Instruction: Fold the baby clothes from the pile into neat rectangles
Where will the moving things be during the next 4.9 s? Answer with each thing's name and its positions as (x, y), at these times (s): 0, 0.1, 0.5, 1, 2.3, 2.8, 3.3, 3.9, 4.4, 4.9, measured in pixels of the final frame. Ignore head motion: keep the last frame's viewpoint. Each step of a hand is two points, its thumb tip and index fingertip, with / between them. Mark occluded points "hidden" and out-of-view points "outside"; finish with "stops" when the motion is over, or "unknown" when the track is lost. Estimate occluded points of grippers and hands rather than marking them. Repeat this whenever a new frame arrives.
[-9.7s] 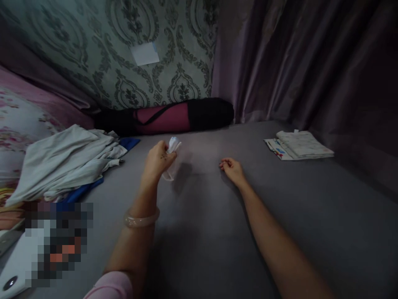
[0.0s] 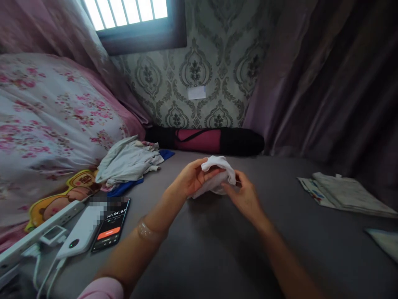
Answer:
white long-sleeved baby shirt: (215, 176) (215, 179) (228, 195) (233, 203) (237, 206) (236, 204) (232, 196) (224, 188) (224, 192) (222, 189)
left hand: (208, 159)/(215, 160) (210, 158)/(215, 163) (205, 162)/(202, 169) (220, 187)/(212, 178) (229, 204)/(228, 184) (216, 187)/(216, 184) (211, 175)/(213, 172) (197, 163)/(198, 164) (207, 171)/(205, 170) (200, 162)/(200, 166)
right hand: (225, 181)/(227, 175) (229, 178)/(227, 177) (246, 169)/(243, 170) (244, 181)/(241, 174) (246, 185)/(244, 181) (253, 183)/(250, 180) (260, 178)/(253, 176) (258, 170)/(251, 168) (246, 178)/(246, 173) (249, 163)/(248, 160)

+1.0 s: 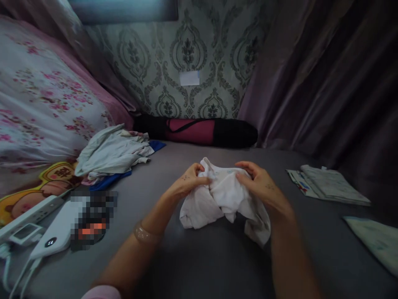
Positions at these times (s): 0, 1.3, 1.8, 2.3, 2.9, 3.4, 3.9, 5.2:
white long-sleeved baby shirt: (224, 196) (228, 199) (227, 197) (224, 189) (215, 182) (215, 186) (213, 182) (238, 160)
left hand: (211, 180)/(203, 171) (220, 197)/(220, 177) (207, 180)/(208, 176) (203, 167)/(205, 165) (187, 156)/(189, 157) (198, 164)/(197, 162) (191, 154)/(191, 159) (195, 104)/(198, 109)
right hand: (236, 174)/(234, 167) (238, 178)/(236, 174) (245, 175)/(242, 173) (252, 171)/(246, 168) (251, 163)/(244, 160) (239, 170)/(238, 166) (243, 155)/(241, 153) (279, 104)/(277, 112)

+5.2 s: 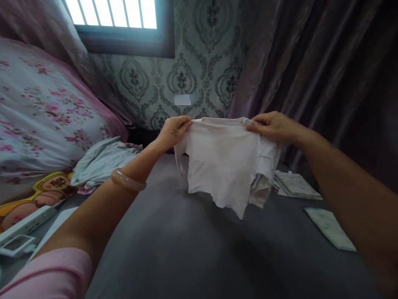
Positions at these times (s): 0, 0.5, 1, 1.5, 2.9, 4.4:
white long-sleeved baby shirt: (223, 163) (216, 148) (216, 154) (212, 153) (213, 148) (230, 174)
left hand: (191, 124)/(193, 127) (189, 124)/(190, 128) (192, 126)/(191, 130) (187, 121)/(189, 123) (192, 120)/(194, 121) (166, 130)/(172, 115)
right hand: (244, 126)/(246, 130) (243, 133)/(243, 138) (234, 134)/(235, 137) (234, 127)/(234, 131) (241, 120)/(238, 122) (301, 145)/(291, 134)

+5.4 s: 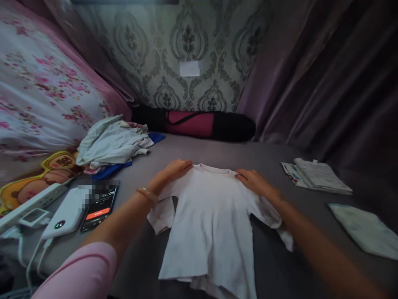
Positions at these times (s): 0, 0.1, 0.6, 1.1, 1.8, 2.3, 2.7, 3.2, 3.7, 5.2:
white long-sleeved baby shirt: (213, 223) (212, 221) (210, 204) (209, 201) (213, 198) (213, 197) (211, 198) stops
left hand: (192, 167)/(190, 170) (193, 166)/(190, 169) (195, 156)/(191, 159) (191, 152)/(186, 158) (228, 168)/(234, 167) (240, 173)/(237, 165) (241, 175)/(237, 166) (242, 174)/(238, 165) (239, 175)/(237, 166) (171, 159)/(170, 164)
right hand: (237, 176)/(235, 176) (235, 175)/(235, 176) (231, 165)/(233, 166) (234, 160)/(238, 169) (269, 208)/(276, 211) (299, 178)/(297, 183) (298, 195)/(299, 197) (304, 197)/(304, 199) (236, 176)/(243, 171) (240, 175)/(242, 168)

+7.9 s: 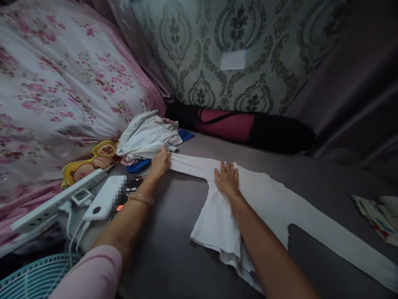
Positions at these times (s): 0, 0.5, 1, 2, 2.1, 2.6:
left hand: (170, 154)/(166, 151) (169, 159)/(163, 158) (208, 163)/(210, 157) (181, 161)/(177, 155) (179, 161)/(177, 155) (191, 184)/(189, 181)
right hand: (217, 170)/(223, 163) (218, 170)/(224, 163) (218, 171)/(224, 163) (218, 171)/(224, 163) (218, 170)/(223, 163) (273, 201)/(267, 195)

